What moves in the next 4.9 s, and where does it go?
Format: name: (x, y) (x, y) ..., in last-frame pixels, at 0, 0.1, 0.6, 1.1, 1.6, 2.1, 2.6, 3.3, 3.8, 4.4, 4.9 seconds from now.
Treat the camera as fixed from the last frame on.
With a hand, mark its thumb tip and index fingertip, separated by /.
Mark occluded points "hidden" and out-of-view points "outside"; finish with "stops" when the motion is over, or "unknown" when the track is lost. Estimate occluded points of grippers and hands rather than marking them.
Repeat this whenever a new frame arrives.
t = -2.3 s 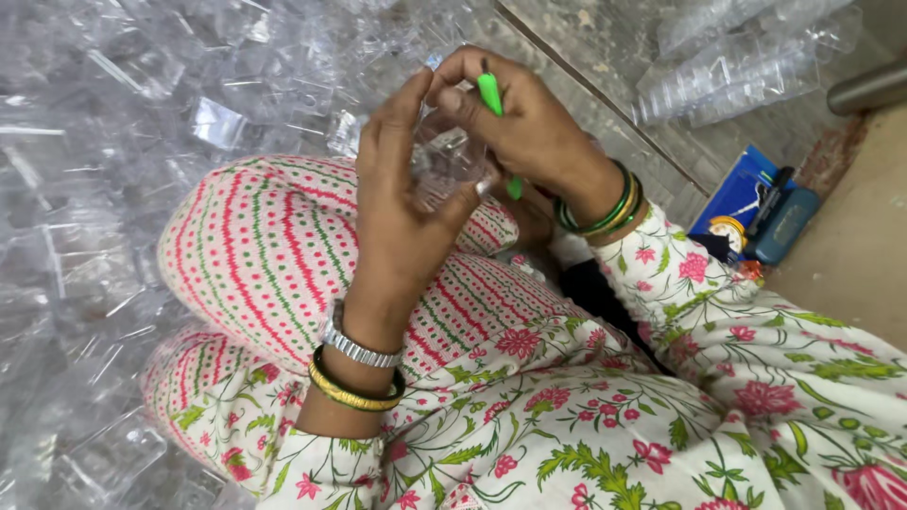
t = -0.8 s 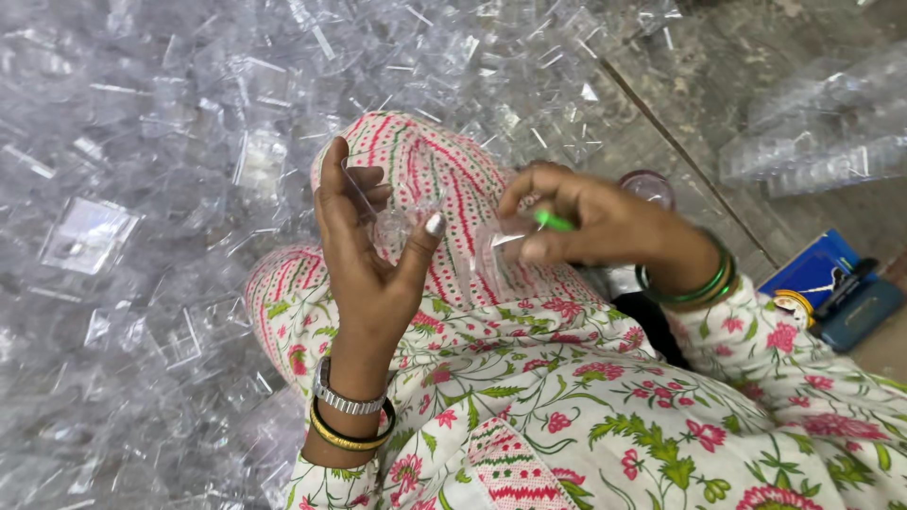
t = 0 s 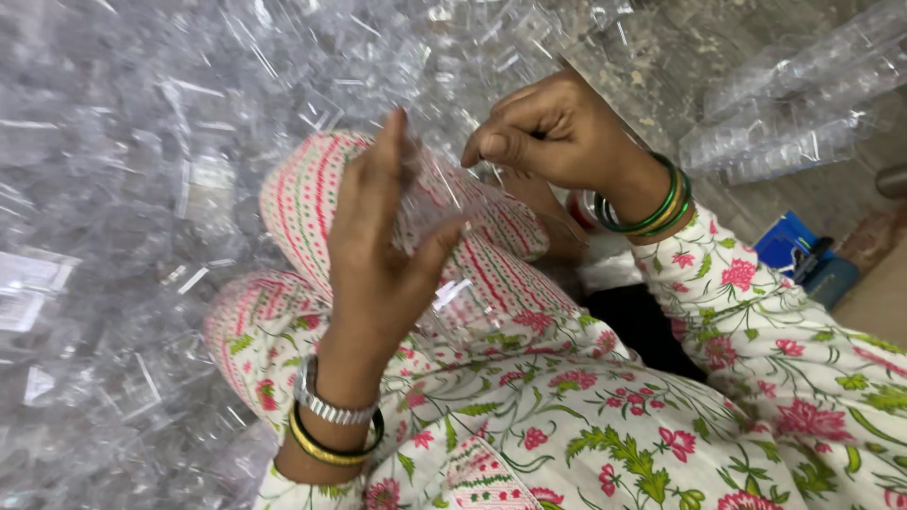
green craft knife: (507, 182) (506, 176) (507, 252) (531, 227) (475, 182) (464, 184) (451, 187) (538, 52) (538, 142) (563, 110) (557, 175)
stack of clear plastic cups: (432, 195) (427, 192) (317, 272) (412, 276) (403, 254) (410, 255) (406, 252) (383, 268) (401, 279) (408, 270) (428, 263)
clear plastic cup: (461, 305) (461, 305) (452, 315) (425, 253) hidden hidden hidden hidden hidden hidden hidden
clear plastic cup: hidden hidden hidden hidden hidden hidden hidden hidden hidden (465, 92) (447, 230)
left hand: (465, 222)/(394, 117) (456, 200)/(379, 117) (363, 281)/(278, 229) (448, 310)/(385, 219) (439, 293)/(362, 217) (436, 296)/(358, 219) (431, 278)/(359, 210) (422, 298)/(339, 230) (436, 301)/(360, 229) (438, 291)/(371, 228) (452, 302)/(376, 221)
right hand: (484, 151)/(481, 161) (511, 155)/(503, 171) (485, 301)/(456, 273) (474, 243)/(463, 218) (483, 169)/(447, 166) (462, 214)/(454, 210) (408, 211)/(419, 195) (511, 60)/(507, 67) (493, 145)/(513, 115) (502, 132)/(503, 110) (512, 186)/(502, 185)

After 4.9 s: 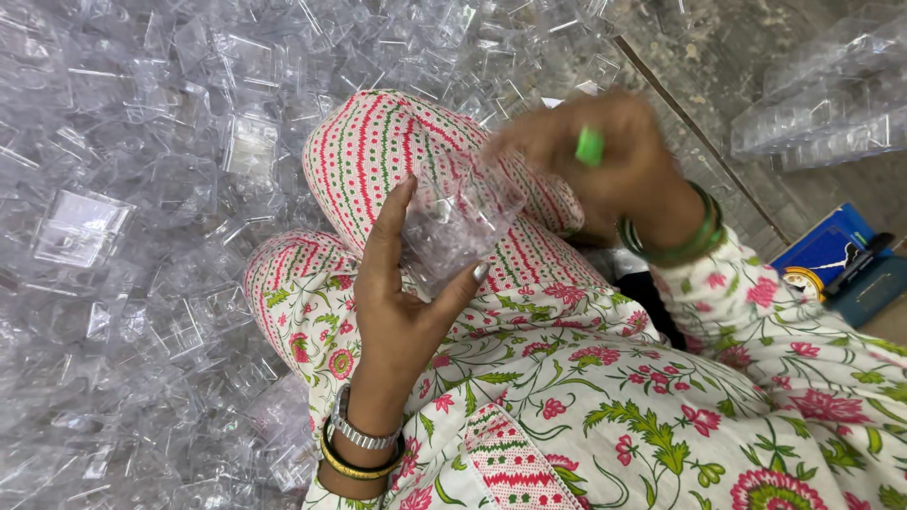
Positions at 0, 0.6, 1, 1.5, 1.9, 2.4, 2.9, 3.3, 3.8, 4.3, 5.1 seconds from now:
green craft knife: (590, 147) (587, 85) (596, 101) (602, 54) (530, 47) (569, 97) (552, 55) (525, 113) (491, 160) hidden hidden
stack of clear plastic cups: (453, 229) (427, 229) (422, 238) (439, 251) (443, 244) (411, 229) (424, 230) (447, 225) (416, 246) (425, 273) (455, 301)
clear plastic cup: hidden hidden (560, 109) (524, 110) hidden hidden hidden hidden hidden hidden hidden
clear plastic cup: hidden hidden hidden hidden hidden hidden (484, 133) (480, 196) hidden hidden hidden
left hand: (475, 270)/(406, 184) (459, 268)/(375, 200) (452, 277)/(366, 198) (454, 256)/(412, 202) (435, 268)/(405, 202) (360, 249)/(381, 196) (450, 264)/(382, 193) (449, 280)/(390, 198) (408, 295)/(375, 231) (376, 277)/(420, 260) (404, 285)/(455, 272)
right hand: (543, 157)/(532, 156) (566, 113)/(593, 88) (576, 133)/(593, 93) (545, 71)/(553, 52) (473, 43)/(464, 37) (555, 109)/(565, 97) (492, 86)/(481, 68) (477, 163)/(459, 154) (436, 175)/(429, 196) (431, 180)/(423, 193) (428, 216)/(428, 222)

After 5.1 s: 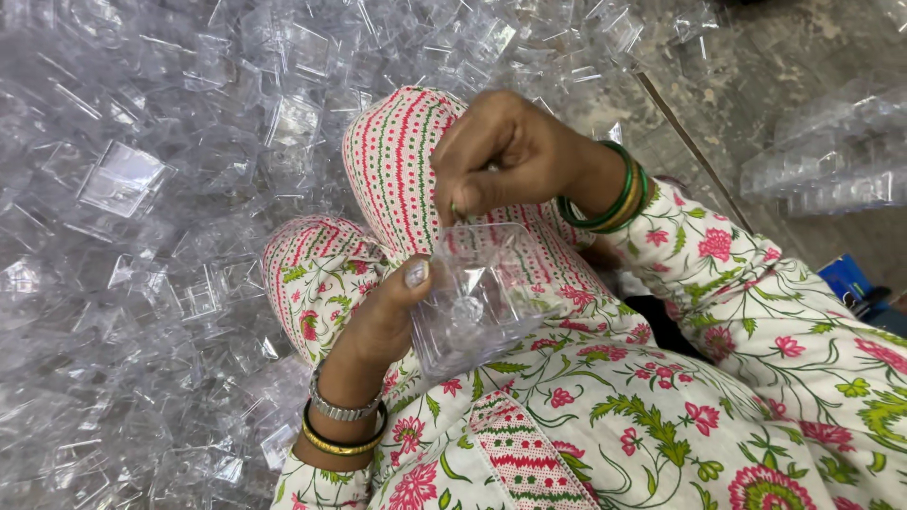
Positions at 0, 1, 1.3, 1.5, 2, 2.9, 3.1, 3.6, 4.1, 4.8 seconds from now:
green craft knife: hidden (539, 227) (601, 224) hidden hidden (655, 97) (617, 197) hidden hidden hidden
stack of clear plastic cups: (472, 297) (459, 183) (564, 176) hidden hidden hidden (753, 95) stops
stack of clear plastic cups: hidden hidden hidden hidden hidden hidden (501, 210) (478, 222) (472, 211) (484, 212)
left hand: (425, 276)/(472, 273) (364, 226)/(395, 171) (474, 211)/(475, 161) (431, 209)/(427, 172) (401, 215)/(397, 187) (463, 206)/(461, 172) (469, 204)/(462, 158) (475, 258)/(451, 178) (488, 258)/(439, 173) (529, 263)/(457, 191)
right hand: (465, 208)/(459, 217) (514, 293)/(490, 180) (549, 261)/(562, 183) (656, 150)/(673, 133) (697, 163)/(710, 156) (608, 112)/(610, 115) (573, 198)/(560, 197) (524, 180)/(506, 186) (536, 215)/(524, 225) (530, 199)/(528, 210)

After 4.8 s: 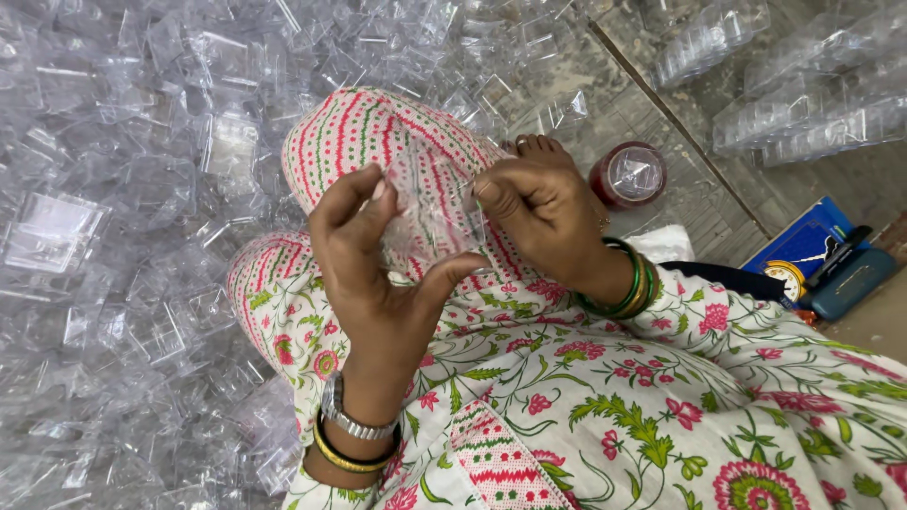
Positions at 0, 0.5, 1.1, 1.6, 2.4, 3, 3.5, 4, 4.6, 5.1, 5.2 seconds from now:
green craft knife: hidden (541, 92) (556, 72) (475, 198) (528, 95) (509, 98) (521, 110) (540, 82) (529, 77) (515, 71) (512, 70)
stack of clear plastic cups: (429, 213) (380, 224) (387, 235) (396, 239) (387, 230) (410, 211) (412, 192) (403, 220) (441, 286) (436, 278) (412, 263)
clear plastic cup: hidden hidden (521, 63) (401, 187) hidden hidden hidden hidden hidden hidden hidden
left hand: (485, 261)/(390, 198) (433, 255)/(331, 197) (406, 245)/(348, 196) (426, 265)/(332, 177) (303, 221)/(355, 165) (406, 240)/(353, 161) (445, 235)/(365, 160) (376, 242)/(358, 157) (385, 228)/(441, 271) (371, 226)/(430, 247) (334, 220)/(407, 220)
right hand: (477, 192)/(481, 201) (499, 90)/(515, 108) (520, 81)/(545, 54) (433, 227)/(424, 150) (507, 108)/(514, 77) (496, 116)/(493, 93) (499, 126)/(515, 97) (527, 81)/(538, 76) (424, 220)/(429, 211) (484, 180)/(482, 180) (500, 65)/(499, 92)

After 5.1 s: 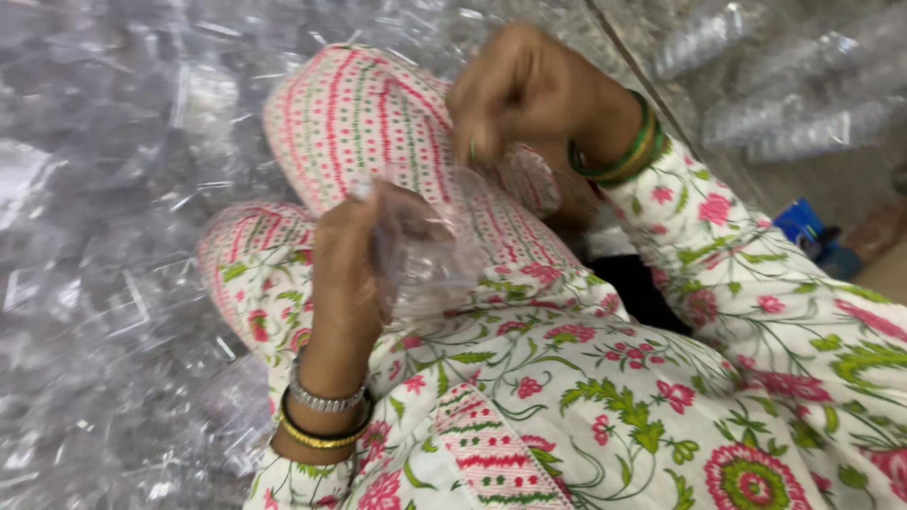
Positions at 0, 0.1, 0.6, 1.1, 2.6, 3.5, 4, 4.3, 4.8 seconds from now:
green craft knife: (520, 45) (517, 42) (538, 102) (562, 86) (515, 92) (511, 78) (507, 81) (570, 19) (569, 95)
stack of clear plastic cups: (429, 255) (405, 237) (401, 223) (424, 194) (417, 165) (400, 161) (395, 162) (389, 160) (407, 160)
clear plastic cup: hidden hidden hidden hidden hidden hidden hidden (477, 20) (426, 127)
left hand: (364, 195)/(424, 223) (325, 186)/(401, 192) (335, 189)/(394, 177) (439, 221)/(393, 150) (449, 216)/(356, 122) (432, 212)/(341, 126) (424, 207)/(336, 125) (412, 208)/(330, 133) (427, 223)/(350, 138)
right hand: (486, 153)/(482, 154) (506, 36)/(502, 65) (495, 113)/(505, 84) (542, 100)/(563, 80) (500, 105)/(506, 87) (482, 79)/(491, 87) (497, 109)/(500, 109) (519, 16)/(516, 9) (499, 95)/(481, 77)

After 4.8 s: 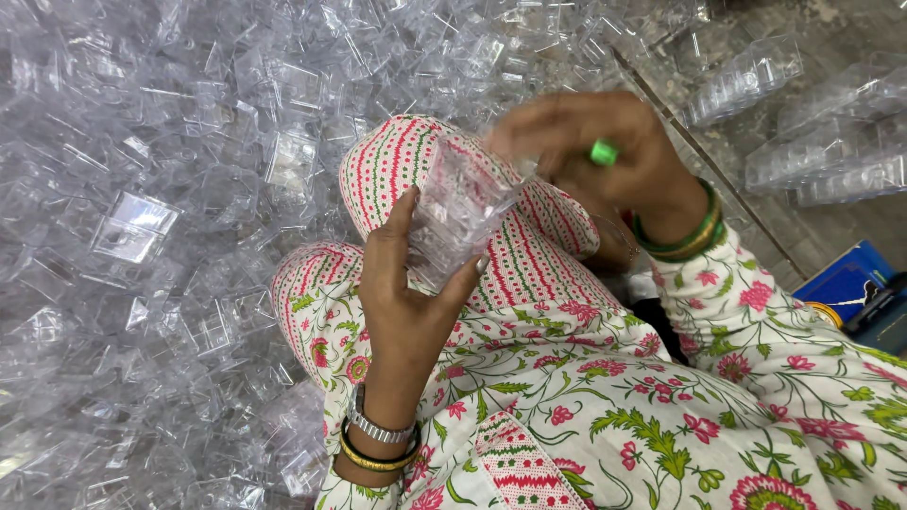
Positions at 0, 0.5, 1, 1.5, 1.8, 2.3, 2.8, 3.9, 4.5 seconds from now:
green craft knife: (604, 153) (542, 138) (554, 119) (476, 159) (481, 199) (481, 210) (551, 66) (585, 157) (622, 72)
stack of clear plastic cups: (458, 210) (437, 206) (453, 218) (480, 262) (463, 247) (458, 251) (444, 233) (410, 226) (435, 237)
left hand: (474, 265)/(411, 192) (459, 260)/(389, 197) (445, 279)/(413, 202) (416, 260)/(464, 254) (455, 254)/(440, 235) (463, 259)/(433, 235) (420, 239)/(422, 216) (401, 280)/(341, 219) (376, 219)/(444, 209)
right hand: (540, 153)/(524, 140) (527, 158)/(531, 134) (558, 81)/(514, 79) (492, 165)/(467, 148) (503, 206)/(484, 182) (482, 214)/(465, 188) (517, 71)/(524, 65) (556, 142)/(563, 133) (603, 20)/(625, 21)

